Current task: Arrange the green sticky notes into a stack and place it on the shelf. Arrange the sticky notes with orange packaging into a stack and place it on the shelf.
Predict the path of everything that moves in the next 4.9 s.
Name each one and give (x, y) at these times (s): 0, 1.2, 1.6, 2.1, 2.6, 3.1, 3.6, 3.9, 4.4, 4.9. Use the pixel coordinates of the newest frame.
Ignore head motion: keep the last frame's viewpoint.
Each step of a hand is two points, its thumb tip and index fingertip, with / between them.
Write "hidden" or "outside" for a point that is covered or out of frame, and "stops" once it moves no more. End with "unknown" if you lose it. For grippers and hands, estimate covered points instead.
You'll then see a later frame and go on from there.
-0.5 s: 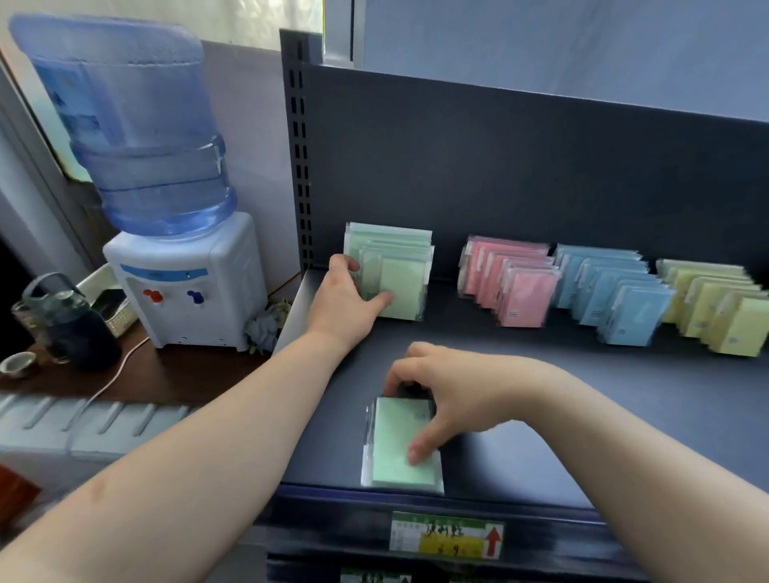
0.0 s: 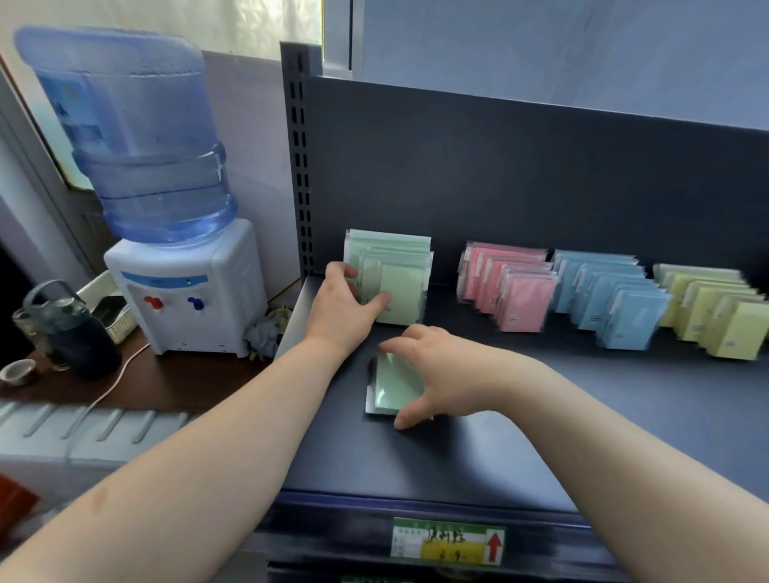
small green sticky note packs: (398, 382) (401, 299) (398, 299) (397, 298) (395, 298) (383, 298) stops
left hand: (388, 292)/(354, 275) (374, 276)/(353, 266) (382, 274)/(353, 252) (378, 241)/(335, 250) (391, 253)/(341, 247) (471, 275)/(431, 232) (511, 322)/(487, 278) (519, 323)/(494, 273) (659, 361)/(658, 330) outside
right hand: (391, 425)/(376, 339) (401, 312)/(444, 271) (387, 314)/(404, 264) (384, 312)/(403, 266) (380, 308)/(431, 254) (464, 318)/(469, 281) (538, 356)/(527, 319) (535, 356)/(524, 316) (667, 364)/(654, 368) outside

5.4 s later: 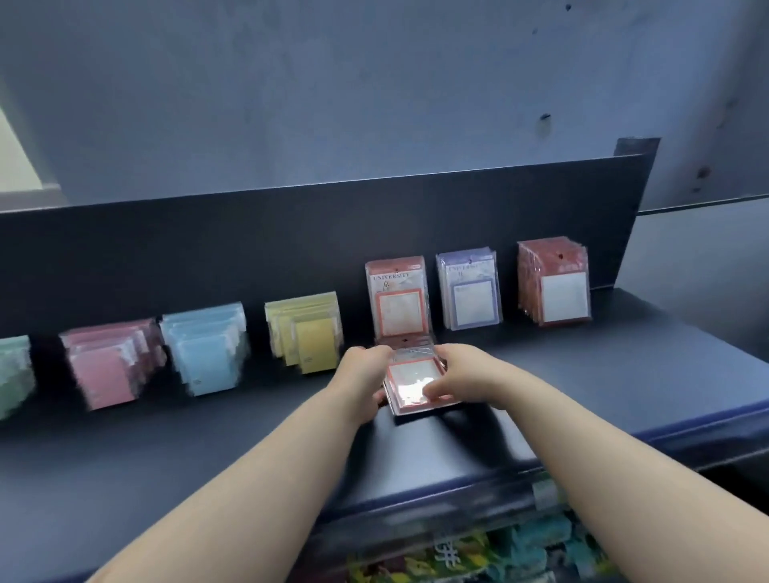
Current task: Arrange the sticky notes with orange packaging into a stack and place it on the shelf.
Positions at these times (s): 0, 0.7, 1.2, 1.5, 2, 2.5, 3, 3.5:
orange-packaged sticky note packs: (416, 379) (402, 306) (400, 305) (400, 305) (400, 313) (400, 321) (400, 303) (400, 299)
left hand: (390, 359)/(391, 354) (390, 314)/(379, 294) (387, 340)/(360, 313) (388, 343)/(366, 317) (370, 356)/(364, 327) (315, 441)/(318, 408) (374, 402)/(370, 375) (383, 359)/(382, 326)
right hand: (430, 394)/(420, 376) (423, 316)/(424, 298) (420, 335)/(437, 298) (419, 332)/(437, 292) (413, 331)/(406, 311) (370, 385)/(394, 353) (380, 369)/(392, 333) (391, 361)/(386, 330)

